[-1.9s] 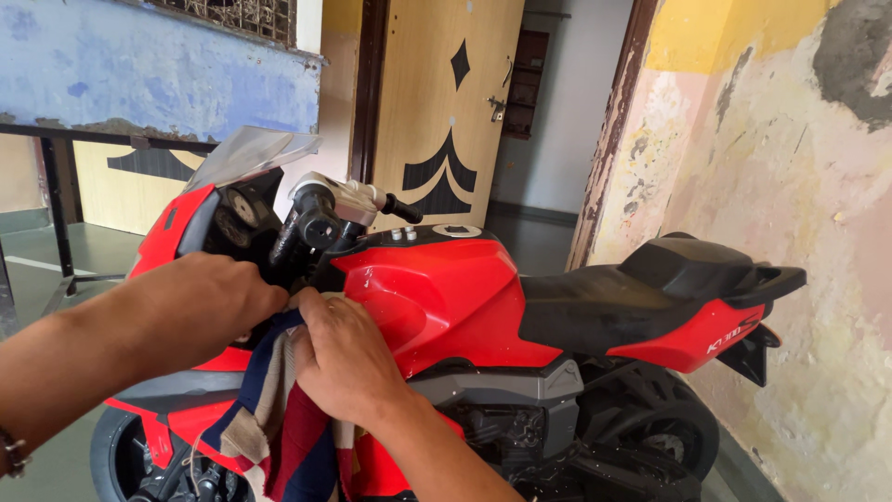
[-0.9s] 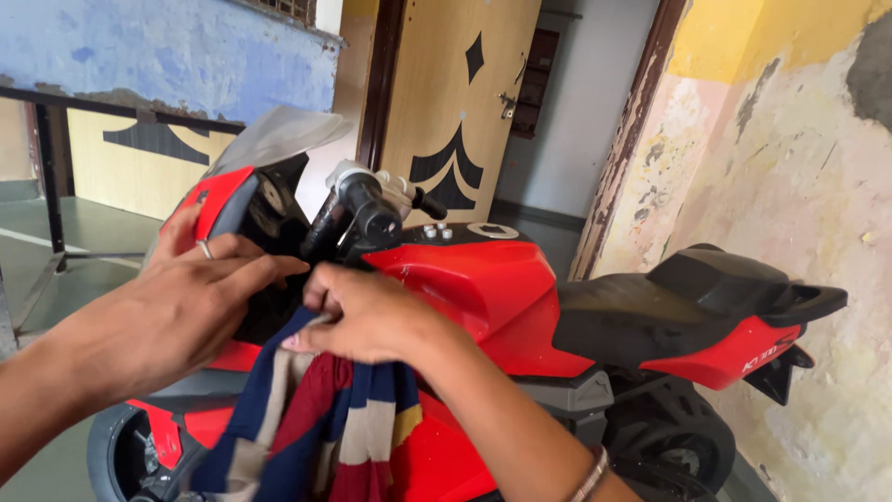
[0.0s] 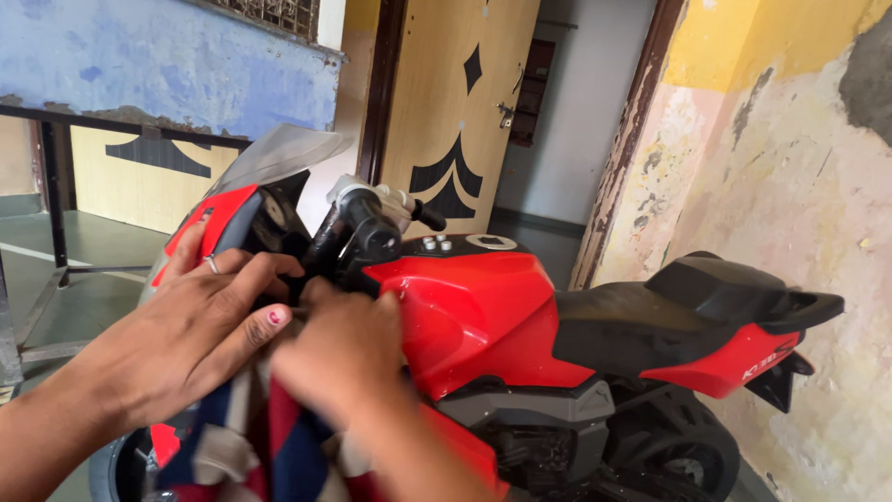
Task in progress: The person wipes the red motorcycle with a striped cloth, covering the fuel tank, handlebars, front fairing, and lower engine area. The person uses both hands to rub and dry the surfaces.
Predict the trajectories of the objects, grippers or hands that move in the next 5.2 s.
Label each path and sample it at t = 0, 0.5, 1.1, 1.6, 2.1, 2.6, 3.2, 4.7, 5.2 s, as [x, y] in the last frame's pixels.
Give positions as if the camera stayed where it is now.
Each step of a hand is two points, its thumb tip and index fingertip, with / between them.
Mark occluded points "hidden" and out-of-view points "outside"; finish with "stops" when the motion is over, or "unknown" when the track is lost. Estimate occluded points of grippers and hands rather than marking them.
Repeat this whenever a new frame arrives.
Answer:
striped multicolored cloth: [272, 432] [428, 435] [334, 429] [396, 437] [392, 432] [354, 400] [454, 434] [403, 410] [405, 411]
left hand: [283, 312]/[296, 274] [244, 312]/[277, 273] [250, 310]/[276, 283] [231, 342]/[289, 341] [253, 343]/[294, 346] [274, 329]/[304, 234] [288, 362]/[315, 334] [334, 364]/[301, 350] [336, 364]/[301, 345]
right hand: [282, 324]/[311, 313] [417, 425]/[389, 374] [323, 387]/[311, 330] [398, 399]/[363, 356] [402, 402]/[366, 356] [255, 374]/[297, 301] [449, 416]/[401, 384] [391, 349]/[366, 312] [392, 354]/[366, 317]

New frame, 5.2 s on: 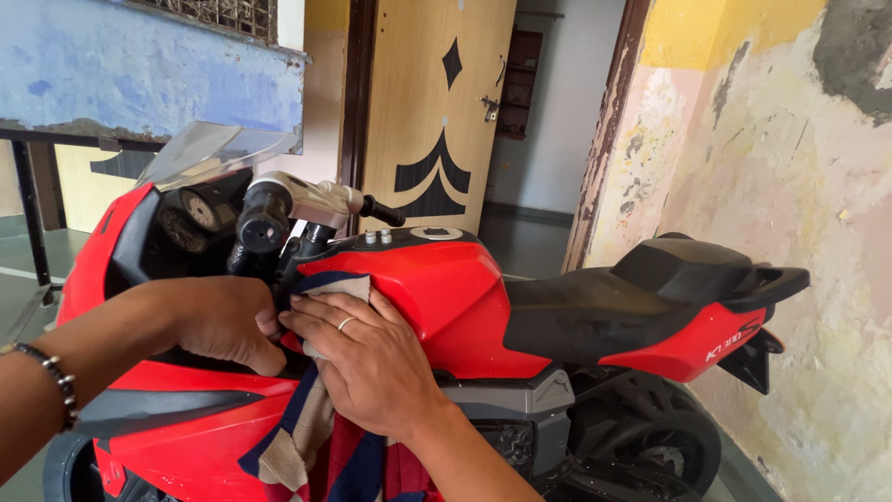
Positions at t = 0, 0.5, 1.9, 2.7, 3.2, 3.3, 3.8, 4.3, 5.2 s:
striped multicolored cloth: [332, 411] [329, 413] [235, 451] [401, 407] [501, 465] [516, 490] outside outside [455, 319]
left hand: [267, 367]/[229, 350] [268, 363]/[237, 359] [245, 265]/[270, 243] outside/[440, 424] outside/[533, 501] outside outside outside [459, 223]/[443, 196]
right hand: [318, 353]/[288, 315] [319, 360]/[289, 320] [205, 374]/[239, 353] [368, 467]/[363, 404] outside/[471, 456] outside/[485, 477] outside outside [489, 236]/[476, 236]

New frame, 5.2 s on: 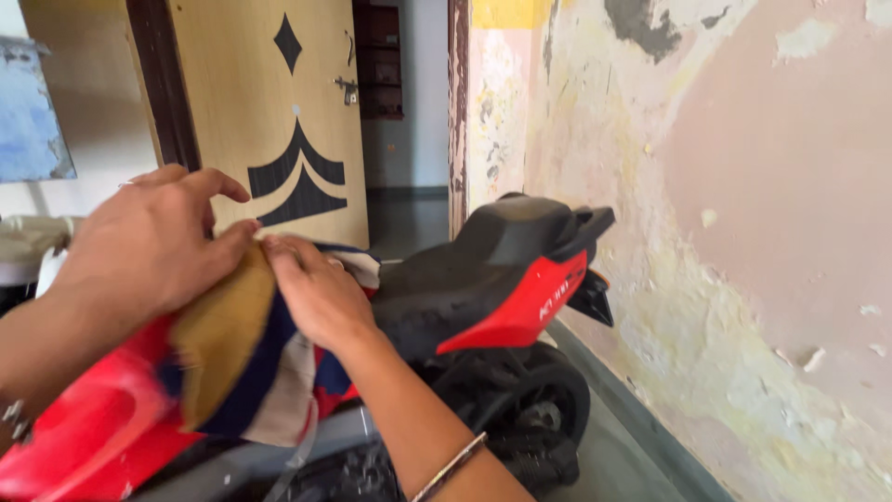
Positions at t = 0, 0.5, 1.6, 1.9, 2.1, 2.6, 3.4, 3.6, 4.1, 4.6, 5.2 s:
striped multicolored cloth: [265, 342] [322, 305] [312, 298] [292, 300] [292, 294] [306, 300] [321, 304] [314, 285] [115, 376] [216, 311] [188, 330]
left hand: [239, 230]/[223, 202] [267, 231]/[256, 262] [256, 231]/[242, 253] [255, 232]/[239, 251] [254, 231]/[240, 250] [257, 228]/[246, 248] [222, 183]/[216, 201] [219, 185]/[212, 205] [179, 144]/[191, 182] [118, 164]/[158, 175] [158, 186]/[187, 185]
right hand: [276, 239]/[282, 239] [294, 261]/[289, 280] [292, 267]/[300, 257] [284, 237]/[309, 281] [284, 234]/[311, 275] [284, 234]/[318, 282] [266, 247]/[252, 257] [279, 255]/[261, 260] [117, 317]/[150, 245] [152, 233]/[175, 207] [187, 234]/[192, 235]

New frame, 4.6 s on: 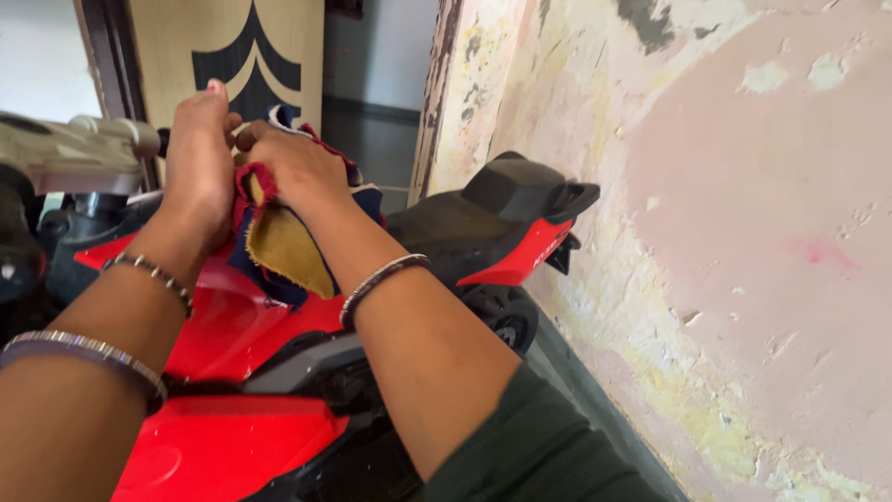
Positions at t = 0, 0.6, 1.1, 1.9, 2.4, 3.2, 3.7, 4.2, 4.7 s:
striped multicolored cloth: [286, 237] [281, 253] [272, 318] [179, 409] [122, 446] [48, 472] outside [60, 458] outside
left hand: [211, 92]/[225, 101] [265, 125]/[274, 122] [285, 261]/[293, 208] [57, 303]/outside [34, 292]/[46, 267] outside outside outside outside
right hand: [238, 162]/[247, 137] [285, 170]/[278, 170] [274, 270]/[271, 235] [91, 367]/[82, 328] outside/[14, 318] [41, 284]/[34, 262] outside outside outside

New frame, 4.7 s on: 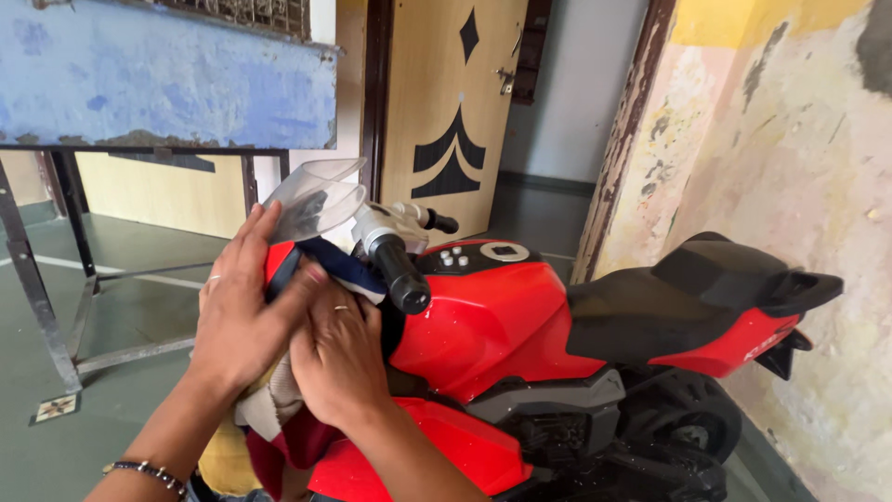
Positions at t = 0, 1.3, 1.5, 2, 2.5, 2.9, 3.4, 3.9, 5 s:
striped multicolored cloth: [286, 383] [328, 389] [343, 426] [301, 392] [342, 444] [314, 403] [330, 430] [334, 451] [246, 473]
left hand: [308, 274]/[270, 205] [278, 260]/[261, 209] [278, 268]/[255, 214] [264, 262]/[261, 209] [264, 273]/[253, 220] [269, 273]/[254, 219] [274, 275]/[260, 226] [265, 292]/[244, 244] [162, 494]/[209, 489]
right hand: [299, 305]/[304, 260] [277, 317]/[300, 254] [312, 349]/[320, 301] [285, 260]/[296, 224] [303, 384]/[320, 319] [281, 332]/[319, 279] [282, 345]/[331, 340] [310, 377]/[335, 347] outside/[203, 500]

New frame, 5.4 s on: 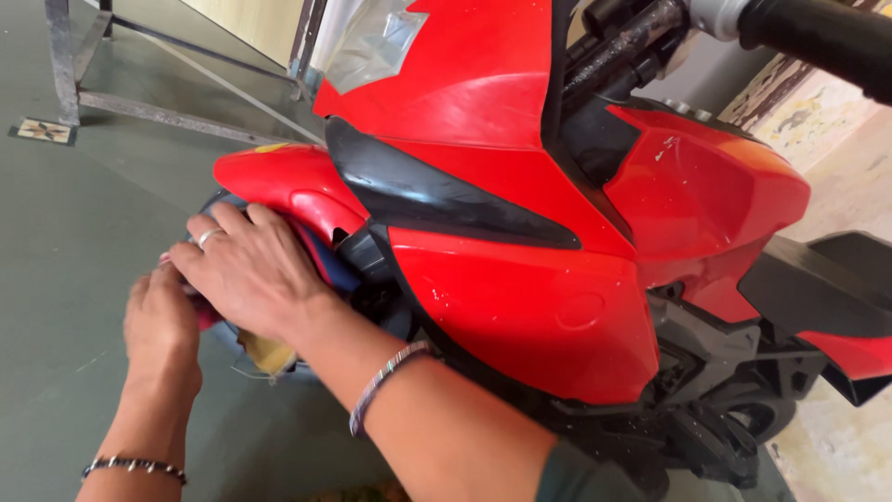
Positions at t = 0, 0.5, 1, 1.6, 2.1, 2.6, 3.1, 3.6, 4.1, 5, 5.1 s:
striped multicolored cloth: [279, 293] [274, 292] [252, 216] [233, 312] [311, 357] [291, 368] [265, 374] [347, 472] outside [678, 411] [658, 413]
left hand: [164, 261]/[190, 277] [150, 279]/[195, 289] [66, 256]/[129, 238] [142, 297]/[186, 308] [237, 329]/[253, 356] [261, 372]/[271, 369] [240, 346]/[240, 355] [314, 369]/[325, 406] outside/[528, 473] [745, 428]/[782, 369] [715, 431]/[747, 375]
right hand: [203, 266]/[200, 246] [210, 354]/[192, 314] [122, 209]/[104, 175] [176, 378]/[169, 345] [283, 414]/[266, 407] [301, 425]/[291, 428] [226, 404]/[217, 404] [375, 451]/[344, 433] outside/[604, 461] [687, 401]/[725, 355] [669, 413]/[714, 371]

